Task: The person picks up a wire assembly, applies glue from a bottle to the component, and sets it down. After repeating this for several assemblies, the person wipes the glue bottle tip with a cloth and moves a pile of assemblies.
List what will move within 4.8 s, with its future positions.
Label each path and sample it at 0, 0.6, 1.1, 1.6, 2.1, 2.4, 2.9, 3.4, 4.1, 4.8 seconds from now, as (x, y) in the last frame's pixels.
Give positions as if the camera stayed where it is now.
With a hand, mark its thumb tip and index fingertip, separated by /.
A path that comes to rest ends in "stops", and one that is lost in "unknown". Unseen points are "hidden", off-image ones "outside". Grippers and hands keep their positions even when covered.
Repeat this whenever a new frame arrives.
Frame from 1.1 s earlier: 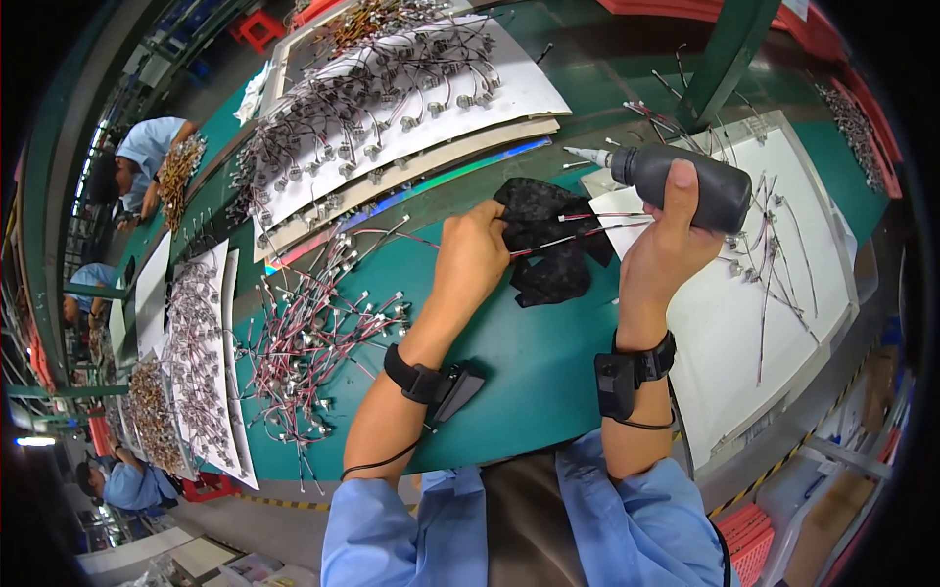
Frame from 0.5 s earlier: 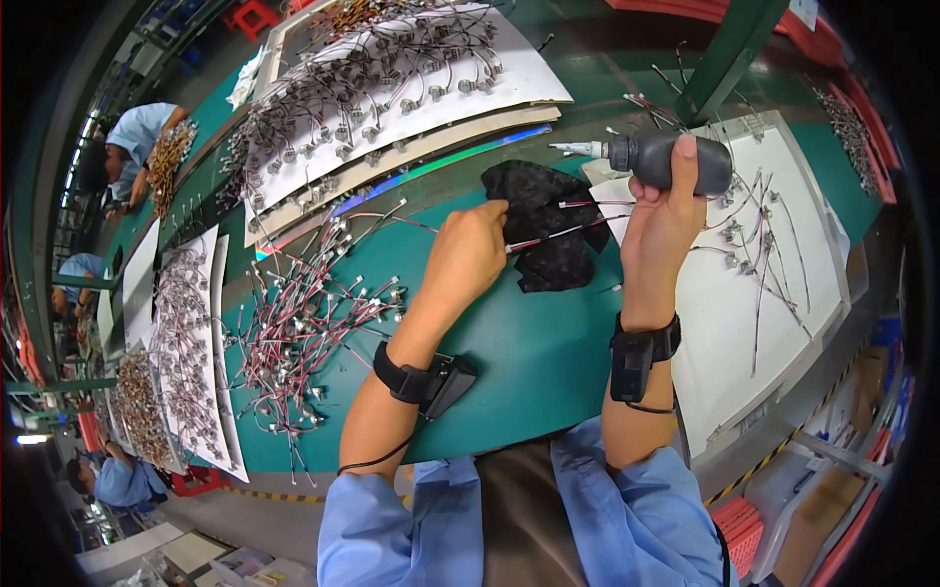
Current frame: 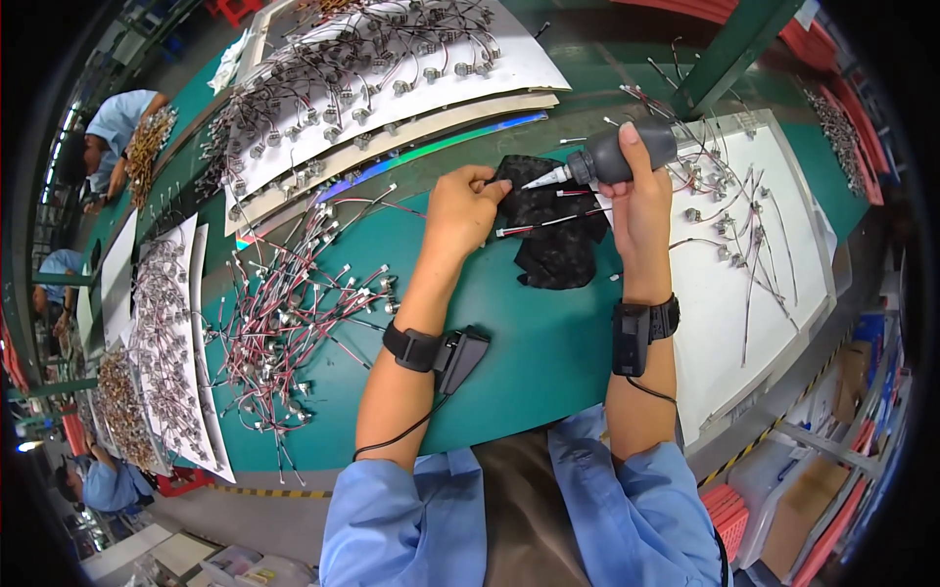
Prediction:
dark glue bottle with white nozzle: (620, 153) (611, 150) (617, 149) (622, 153) (638, 148) (631, 151) (649, 154) (647, 155) (641, 162) (652, 162)
black cloth: (551, 220) (549, 224) (547, 228) (537, 227) (537, 225) (551, 221) (551, 225) (544, 242) (578, 243) (550, 227)
small bunch of red and black wire assemblies: (579, 211) (576, 208) (580, 236) (584, 253) (593, 252) (600, 237) (605, 229) (602, 233) (627, 266) (600, 240)
left hand: (500, 181)/(491, 182) (495, 173)/(505, 185) (522, 193)/(520, 197) (527, 182)/(525, 185) (519, 175)/(527, 170) (532, 187)/(542, 181) (529, 177)/(543, 183) (538, 181)/(545, 204) (582, 205)/(574, 210) (531, 196)/(526, 197)
right hand: (633, 128)/(623, 139) (623, 127)/(609, 136) (625, 142)/(621, 119) (640, 133)/(623, 137) (675, 137)/(642, 124) (677, 136)/(637, 126) (676, 136)/(656, 136) (663, 141)/(652, 125) (673, 134)/(638, 143) (677, 142)/(630, 145)

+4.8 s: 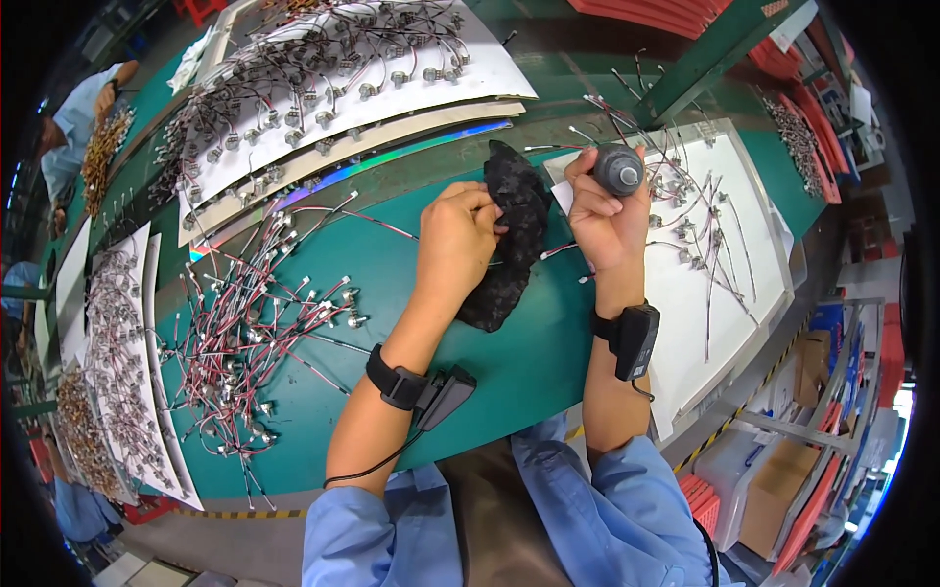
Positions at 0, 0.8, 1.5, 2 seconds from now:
dark glue bottle with white nozzle: (618, 170) (509, 194) (488, 193) (504, 184)
black cloth: (514, 235) (473, 285) stops
left hand: (497, 204)/(491, 205) (280, 438)/(287, 434) (354, 341)/(340, 328) (326, 348)/(320, 349)
right hand: (643, 151)/(598, 154) (533, 167)/(514, 170) (512, 156)/(496, 164) (542, 153)/(519, 161)

